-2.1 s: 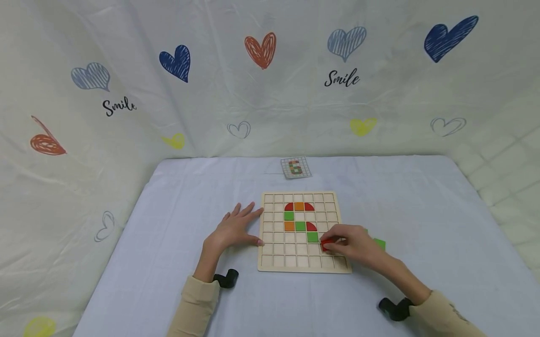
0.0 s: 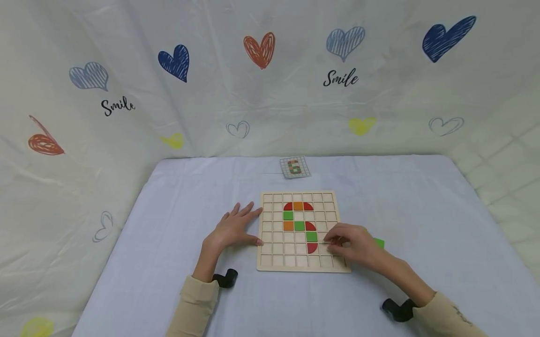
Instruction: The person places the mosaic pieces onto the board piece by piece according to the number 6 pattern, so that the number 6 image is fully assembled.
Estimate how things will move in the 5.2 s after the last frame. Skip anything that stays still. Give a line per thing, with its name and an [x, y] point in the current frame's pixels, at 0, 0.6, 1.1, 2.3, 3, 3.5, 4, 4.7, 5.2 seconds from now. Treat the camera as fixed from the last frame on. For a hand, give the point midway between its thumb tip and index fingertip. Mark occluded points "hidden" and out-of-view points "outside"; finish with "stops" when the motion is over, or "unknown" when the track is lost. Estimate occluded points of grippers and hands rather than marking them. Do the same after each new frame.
green square mosaic tile: hidden hidden [361, 231] [358, 231] [347, 232] [334, 234] [317, 240] [304, 247] [301, 248]
right hand: [334, 247] [356, 238] [364, 233] [363, 233] [356, 234] [342, 237] [326, 244] [312, 250] [308, 251]

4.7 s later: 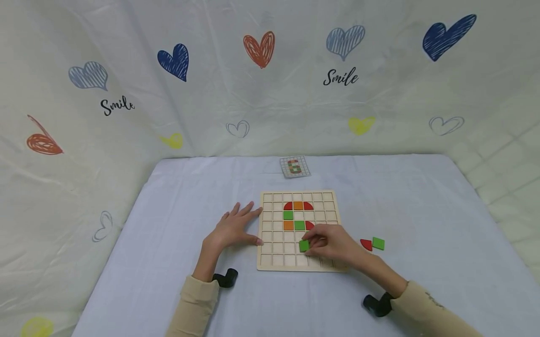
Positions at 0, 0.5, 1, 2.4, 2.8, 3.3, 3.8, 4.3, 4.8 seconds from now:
red quarter-circle mosaic tile: [367, 244] [367, 244] [367, 244] [367, 244] [367, 244] [367, 244] [368, 242] [368, 241] [359, 236]
right hand: [312, 249] [308, 251] [309, 251] [345, 246] [362, 244] [372, 246] [373, 246] [368, 245] [362, 241]

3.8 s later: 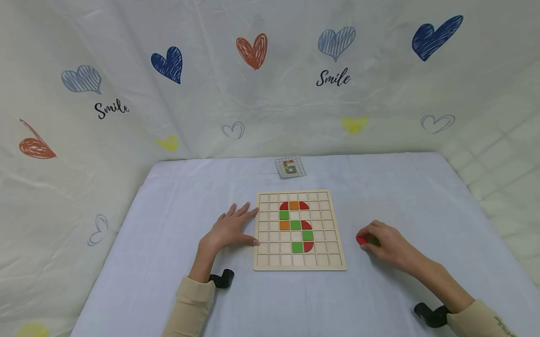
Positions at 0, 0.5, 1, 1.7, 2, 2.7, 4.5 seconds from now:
red quarter-circle mosaic tile: [362, 240] [362, 239] [354, 234] [330, 229] [318, 229] [297, 232] [286, 244]
right hand: [368, 244] [362, 243] [356, 239] [331, 235] [320, 235] [300, 236] [290, 249]

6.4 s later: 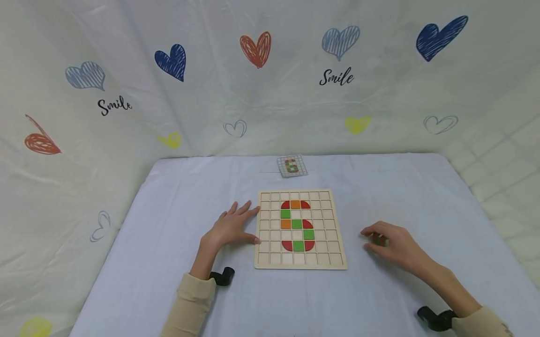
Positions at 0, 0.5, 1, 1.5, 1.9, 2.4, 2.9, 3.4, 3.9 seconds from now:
green square mosaic tile: [379, 241] [378, 240] [377, 240] [376, 239] [366, 235] [352, 232] [332, 229] [313, 229] hidden
right hand: [372, 242] [384, 244] [383, 243] [378, 242] [374, 237] [360, 234] [339, 231] [321, 232] unknown

